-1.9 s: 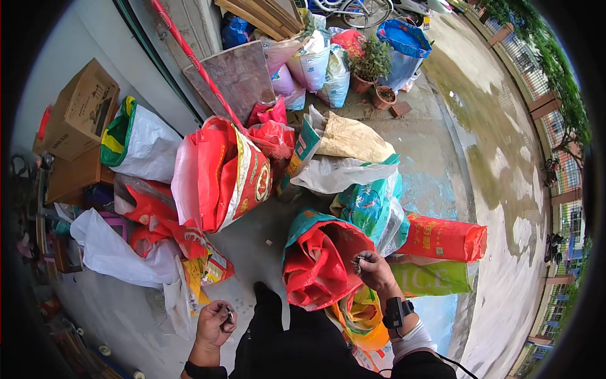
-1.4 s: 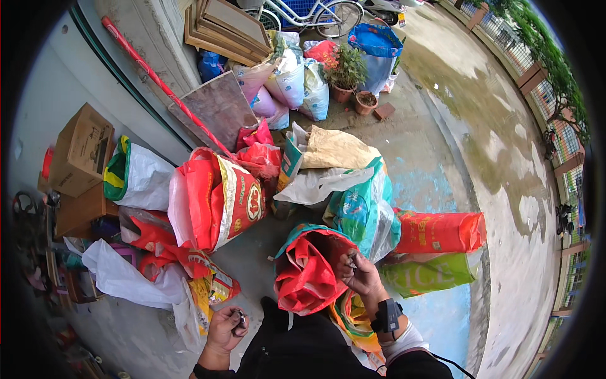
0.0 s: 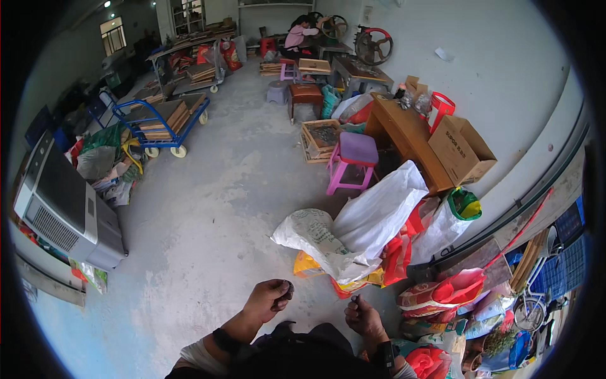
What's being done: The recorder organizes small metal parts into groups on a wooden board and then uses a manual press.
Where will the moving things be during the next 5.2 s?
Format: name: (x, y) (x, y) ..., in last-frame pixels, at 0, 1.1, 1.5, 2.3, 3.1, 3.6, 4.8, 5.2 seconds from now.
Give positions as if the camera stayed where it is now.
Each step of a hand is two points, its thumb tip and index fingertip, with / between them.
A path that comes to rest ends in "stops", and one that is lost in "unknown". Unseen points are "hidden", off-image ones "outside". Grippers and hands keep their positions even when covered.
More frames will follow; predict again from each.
bunch of small metal links: (286, 294) (182, 119) (228, 85) (252, 60) (271, 56) (284, 55) (307, 71) (306, 68)
bunch of small metal links: (356, 301) (282, 115) (290, 100) (298, 67) (307, 59) (306, 65) (320, 69) (322, 68)
left hand: (285, 285)/(290, 290) (178, 112)/(179, 113) (227, 78)/(229, 79) (253, 55)/(253, 57) (274, 52)/(274, 53) (286, 52)/(286, 53) (309, 69)/(308, 69) (308, 65)/(308, 66)
right hand: (362, 295)/(356, 300) (285, 118)/(284, 116) (293, 100)/(293, 99) (296, 68)/(299, 67) (308, 59)/(308, 59) (307, 64)/(308, 65) (320, 69)/(319, 70) (323, 67)/(322, 68)

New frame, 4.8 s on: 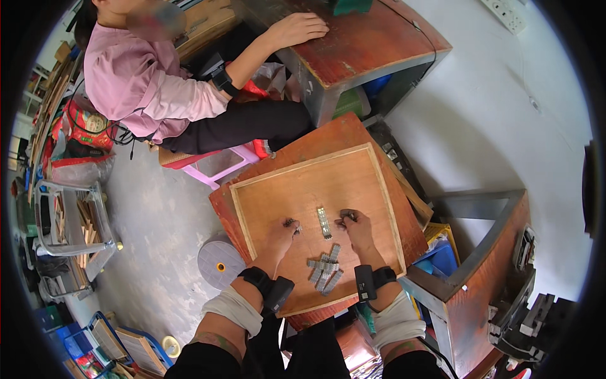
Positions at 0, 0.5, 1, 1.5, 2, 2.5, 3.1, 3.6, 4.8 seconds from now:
bunch of small metal links: (293, 226) (283, 221) (286, 191) (266, 192) (273, 219) (281, 248) stops
bunch of small metal links: (345, 219) (357, 214) (358, 229) (357, 229) (358, 228) (361, 219) (347, 183) (346, 189) (346, 189)
left hand: (296, 221)/(296, 225) (286, 214)/(288, 218) (291, 190)/(288, 190) (277, 189)/(272, 192) (279, 248)/(281, 238) (282, 263)/(269, 243) (231, 301)/(231, 298) (233, 322)/(234, 323) (230, 356)/(222, 347)
right hand: (345, 217)/(342, 212) (358, 204)/(352, 206) (362, 222)/(355, 222) (362, 223)/(355, 222) (364, 223)/(357, 222) (379, 214)/(362, 212) (349, 184)/(349, 177) (367, 203)/(371, 197) (338, 323)/(352, 317)

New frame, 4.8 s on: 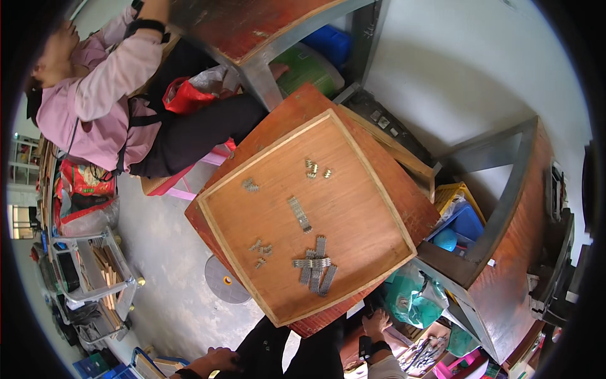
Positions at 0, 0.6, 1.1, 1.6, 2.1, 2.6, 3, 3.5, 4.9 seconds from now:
metal watch band: (311, 262) (311, 262) (311, 262) (311, 262) (311, 262) (315, 256) (318, 348) (309, 375) (319, 362)
left hand: (244, 371)/(238, 362) (235, 351)/(233, 341) (232, 351)/(232, 341) (292, 355)/(295, 344) (266, 344)/(268, 341) (273, 319)/(271, 315) (301, 348)/(286, 333) (301, 364)/(314, 356) (307, 360)/(322, 344)
right hand: (362, 319)/(377, 309) (349, 341)/(360, 332) outside/(340, 369) outside (379, 307)/(379, 303) (323, 256)/(325, 246) (323, 333)/(322, 330) (323, 360)/(314, 349) (330, 335)/(333, 331)

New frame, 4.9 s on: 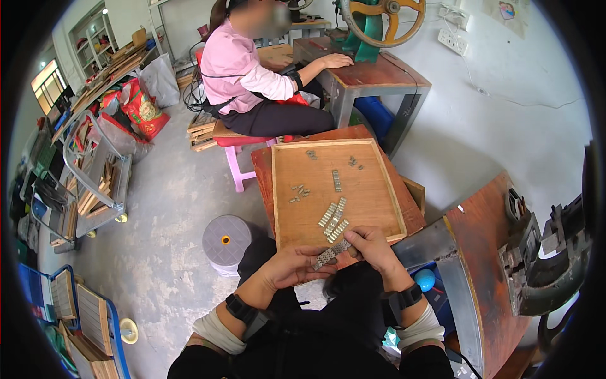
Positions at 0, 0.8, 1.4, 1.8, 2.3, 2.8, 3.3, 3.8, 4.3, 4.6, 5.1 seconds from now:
metal watch band: (330, 254) (316, 242) (311, 239) (317, 235) (313, 233) (306, 225) (298, 226) (294, 220) (295, 218) (292, 208) (289, 205)
left hand: (316, 256)/(331, 251) (302, 248)/(305, 240) (305, 244)/(308, 232) (313, 237)/(318, 231) (311, 240)/(312, 236) (294, 235)/(296, 226) (294, 233)/(297, 223) (285, 226)/(291, 220) (287, 225)/(290, 218) (285, 214)/(287, 209) (284, 213)/(284, 207)
right hand: (346, 233)/(344, 241) (337, 244)/(332, 238) (316, 246)/(316, 242) (323, 232)/(322, 234) (324, 232)/(322, 226) (311, 229)/(313, 222) (315, 224)/(312, 218) (311, 220)/(308, 213) (310, 219)/(311, 211) (307, 207)/(308, 203) (305, 206)/(306, 200)

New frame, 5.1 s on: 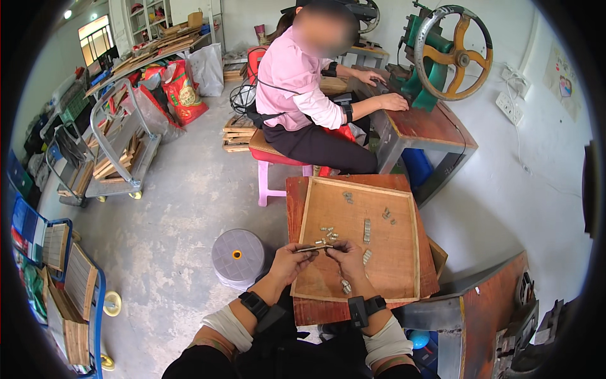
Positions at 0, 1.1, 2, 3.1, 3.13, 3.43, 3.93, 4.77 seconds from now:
metal watch band: (315, 247) (326, 264) stops
left hand: (308, 253)/(309, 246) (315, 268)/(313, 263) (236, 285)/(236, 280) (248, 276)/(247, 262) (245, 275)/(244, 261) (263, 275)/(262, 263) (377, 234)/(388, 209) (509, 267)/(517, 261)
right hand: (330, 250)/(333, 244) (336, 262)/(337, 257) (335, 266)/(337, 260) (461, 310)/(470, 302) (461, 309)/(471, 302) (446, 302)/(467, 289) (442, 299)/(464, 282) (469, 296)/(477, 294)

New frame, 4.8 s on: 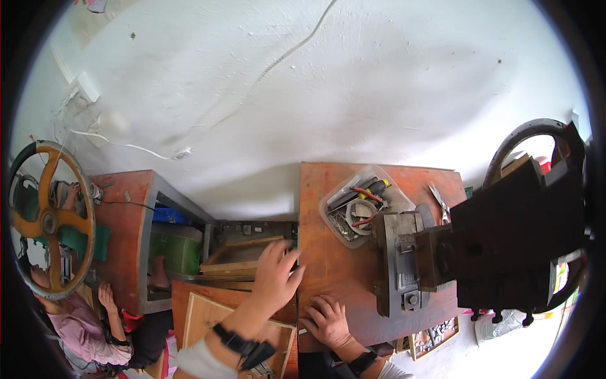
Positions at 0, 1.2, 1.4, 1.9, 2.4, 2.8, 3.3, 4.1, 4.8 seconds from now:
metal watch band: outside outside outside outside outside outside (245, 373) outside outside
left hand: (300, 268)/(299, 251) (332, 204)/(328, 198) (342, 217)/(337, 201) outside outside outside outside outside outside
right hand: (308, 317)/(311, 308) (305, 321)/(304, 312) (313, 319)/(315, 310) (315, 323)/(312, 318) (293, 372)/(289, 367) (260, 370)/(254, 368) (260, 364)/(257, 362) (272, 375)/(273, 368) outside

